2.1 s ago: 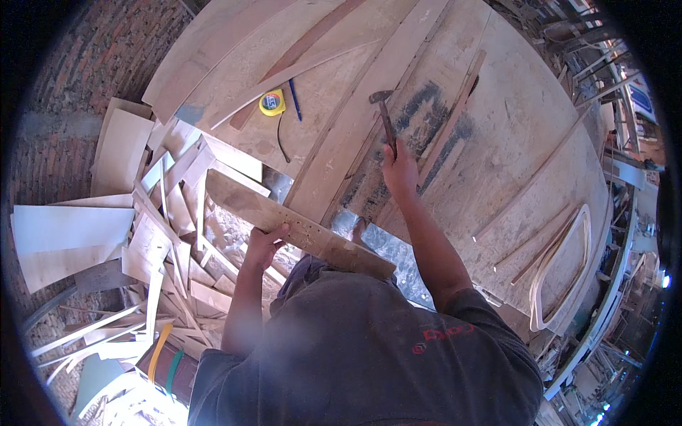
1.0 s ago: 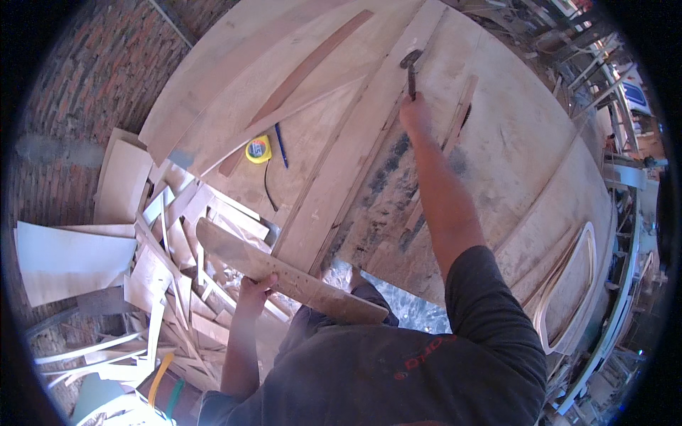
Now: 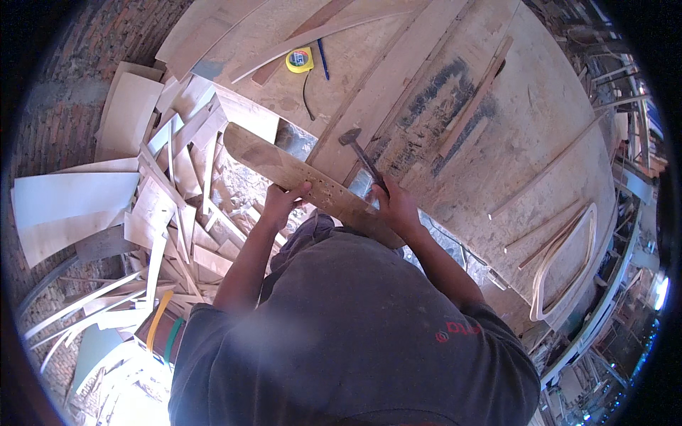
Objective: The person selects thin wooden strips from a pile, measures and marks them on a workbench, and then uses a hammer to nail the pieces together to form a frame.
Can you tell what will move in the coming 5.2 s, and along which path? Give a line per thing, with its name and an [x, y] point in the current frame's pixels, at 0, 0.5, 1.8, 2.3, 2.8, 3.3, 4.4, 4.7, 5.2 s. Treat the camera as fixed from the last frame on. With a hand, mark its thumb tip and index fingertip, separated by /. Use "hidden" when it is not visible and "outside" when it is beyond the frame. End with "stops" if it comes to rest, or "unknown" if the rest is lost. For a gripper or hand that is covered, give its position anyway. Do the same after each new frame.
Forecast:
hammer with dark handle: [365, 161] [383, 154] [474, 201] [466, 211] stops
large T-shaped wooden guide: [364, 106] [365, 110] [383, 96] [425, 140] [426, 124] [418, 115] [430, 115] [420, 131] [419, 136]
left hand: [307, 183]/[303, 179] [309, 184]/[304, 180] [240, 143]/[247, 140] [320, 206]/[318, 203] [292, 154]/[292, 159] [283, 149]/[281, 153] [309, 143]/[299, 152] stops
right hand: [378, 187]/[383, 180] [387, 180]/[394, 165] [449, 218]/[465, 210] [396, 265]/[426, 236] [424, 245]/[425, 241] [406, 240]/[405, 237] [427, 238]/[424, 240] [430, 241]/[428, 242] [432, 240]/[430, 241]

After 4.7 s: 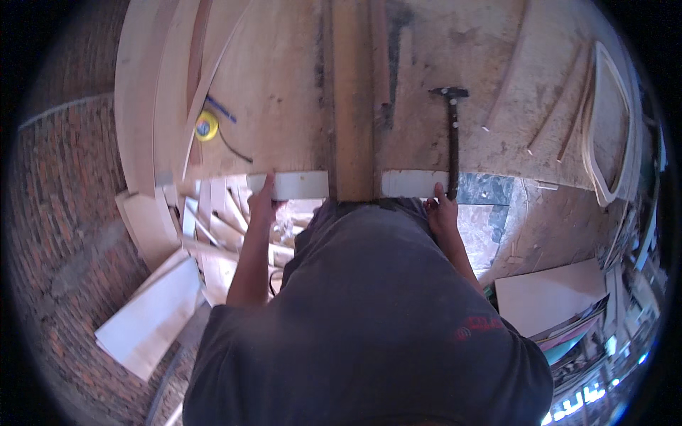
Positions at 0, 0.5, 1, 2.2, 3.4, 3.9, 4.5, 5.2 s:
hammer with dark handle: [453, 138] [453, 138] [453, 138] [453, 120] [378, 131] [396, 84] [395, 109] outside
large T-shaped wooden guide: [353, 91] [356, 96] [357, 96] [348, 55] stops
left hand: [271, 175]/[274, 184] [272, 174]/[275, 182] [269, 175]/[274, 186] [350, 51]/[315, 32] [357, 52]/[318, 31] [358, 55]/[320, 33] [356, 55]/[316, 33] [354, 59]/[314, 37]
right hand: [439, 185]/[440, 186] [441, 183]/[442, 183] [439, 184]/[441, 183] [450, 147]/[462, 140] [393, 150]/[394, 133] [412, 106]/[409, 87] [410, 125]/[403, 105] outside

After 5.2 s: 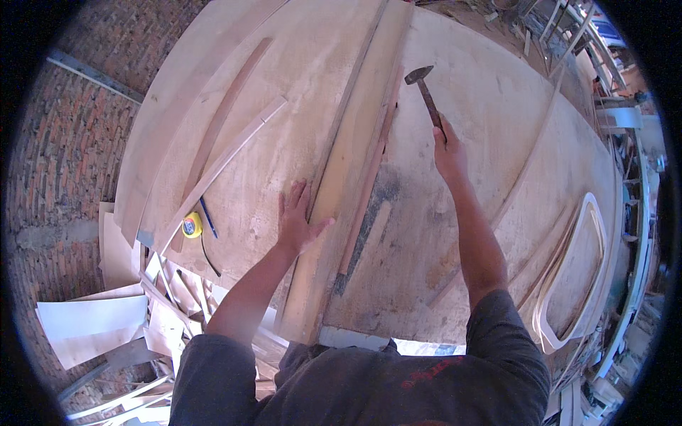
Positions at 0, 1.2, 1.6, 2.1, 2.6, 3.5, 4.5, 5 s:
hammer with dark handle: [430, 104] [397, 84] [452, 169] [452, 169] [452, 169] [452, 169] [452, 169] hidden
thin reddish wooden strip: [369, 185] [369, 185] [369, 185] [374, 167] [373, 156] [459, 263] hidden hidden
left hand: [333, 221]/[306, 185] [332, 223]/[305, 186] [331, 221]/[306, 186] [320, 243]/[302, 209] [287, 265]/[278, 240] [291, 281]/[285, 270] [416, 349]/[415, 345] [361, 335]/[362, 323]
right hand: [435, 132]/[439, 117] [410, 106]/[411, 90] [419, 222]/[429, 208] [351, 260]/[361, 240] [349, 243]/[365, 237] [396, 325]/[406, 325] [388, 389]/[389, 389] [328, 399]/[324, 396]

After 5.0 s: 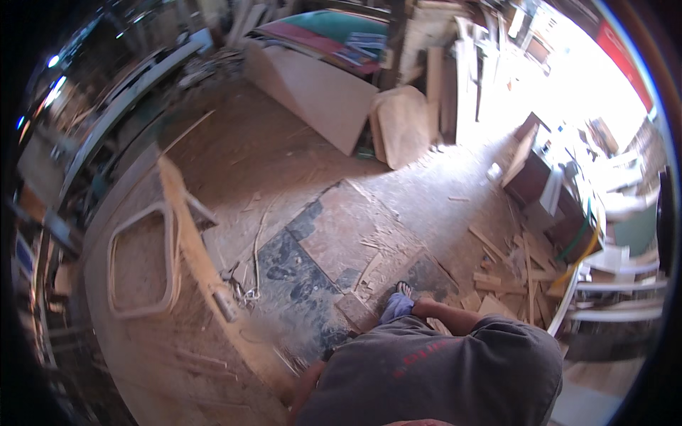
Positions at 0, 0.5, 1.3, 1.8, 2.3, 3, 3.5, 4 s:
left hand: [333, 369]/[329, 370] [371, 287]/[371, 302] [411, 160]/[403, 160] [447, 145]/[441, 148] [462, 128]/[457, 131] [480, 109]/[475, 111] [485, 110]/[479, 111] [485, 104]/[479, 105]
right hand: [411, 316]/[414, 314] [479, 287]/[475, 286] [485, 243]/[487, 245] [504, 214]/[506, 219] [528, 158]/[531, 163] [538, 151]/[546, 159] stops

